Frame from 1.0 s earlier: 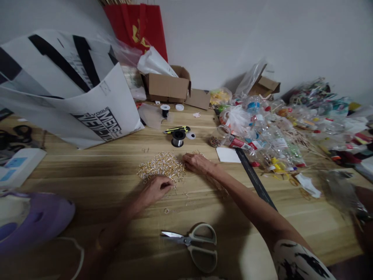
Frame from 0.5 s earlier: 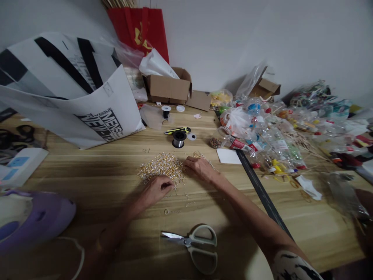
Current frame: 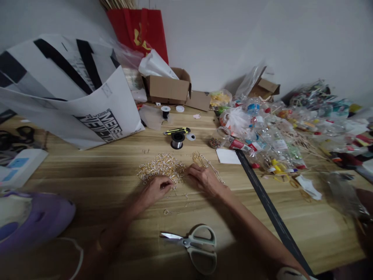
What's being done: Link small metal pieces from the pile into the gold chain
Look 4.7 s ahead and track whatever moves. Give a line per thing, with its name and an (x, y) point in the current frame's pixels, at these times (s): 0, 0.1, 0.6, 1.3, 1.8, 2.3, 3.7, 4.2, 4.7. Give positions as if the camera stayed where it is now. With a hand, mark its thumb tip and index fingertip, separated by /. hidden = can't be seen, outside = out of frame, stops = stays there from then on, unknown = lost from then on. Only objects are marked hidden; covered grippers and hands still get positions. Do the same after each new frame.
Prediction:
left hand: (172, 184)/(174, 188) (171, 181)/(173, 184) (173, 155)/(170, 141) (179, 143)/(177, 128) (180, 142)/(179, 128) (181, 142)/(178, 127) (186, 189)/(187, 194) stops
right hand: (189, 176)/(184, 176) (189, 178)/(184, 177) (190, 180)/(187, 180) (193, 188)/(193, 191) (197, 208)/(194, 212) (200, 210)/(198, 215) (195, 193)/(189, 185) (191, 194)/(188, 193) (190, 194)/(188, 192)

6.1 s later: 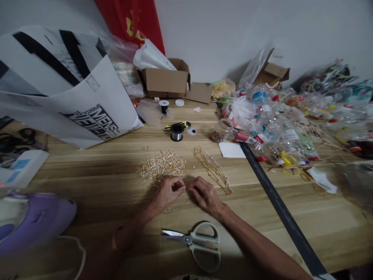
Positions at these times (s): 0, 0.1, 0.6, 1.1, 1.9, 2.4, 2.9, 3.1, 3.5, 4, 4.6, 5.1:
left hand: (182, 187)/(183, 189) (180, 184)/(181, 186) (167, 167)/(166, 169) (175, 185)/(174, 187) (177, 186)/(174, 189) (177, 186)/(174, 189) (175, 186)/(174, 189) (175, 184)/(174, 188) (182, 183)/(180, 183) (188, 187)/(185, 185) stops

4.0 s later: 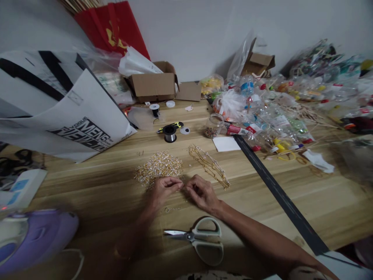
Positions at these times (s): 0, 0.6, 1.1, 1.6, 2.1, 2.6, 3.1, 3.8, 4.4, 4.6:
right hand: (189, 188)/(188, 191) (188, 189)/(187, 192) (188, 189)/(188, 191) (188, 189)/(188, 191) (188, 189)/(187, 191) (188, 188)/(186, 190) (187, 188)/(187, 190) (186, 189)/(186, 183) (187, 187)/(186, 190) (187, 187)/(186, 190)

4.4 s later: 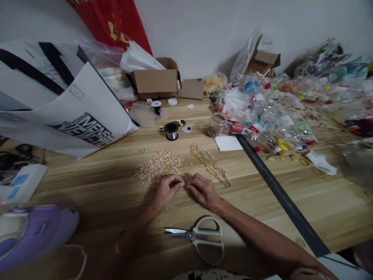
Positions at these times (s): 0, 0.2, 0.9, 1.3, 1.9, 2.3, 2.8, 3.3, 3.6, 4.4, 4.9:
left hand: (184, 184)/(184, 186) (181, 182)/(181, 184) (165, 177)/(167, 179) (163, 182)/(164, 186) (168, 178)/(168, 182) (175, 180)/(176, 181) (171, 177)/(172, 181) (172, 177)/(174, 178) (176, 178)/(177, 180) (178, 179)/(177, 179) (183, 183)/(182, 182)

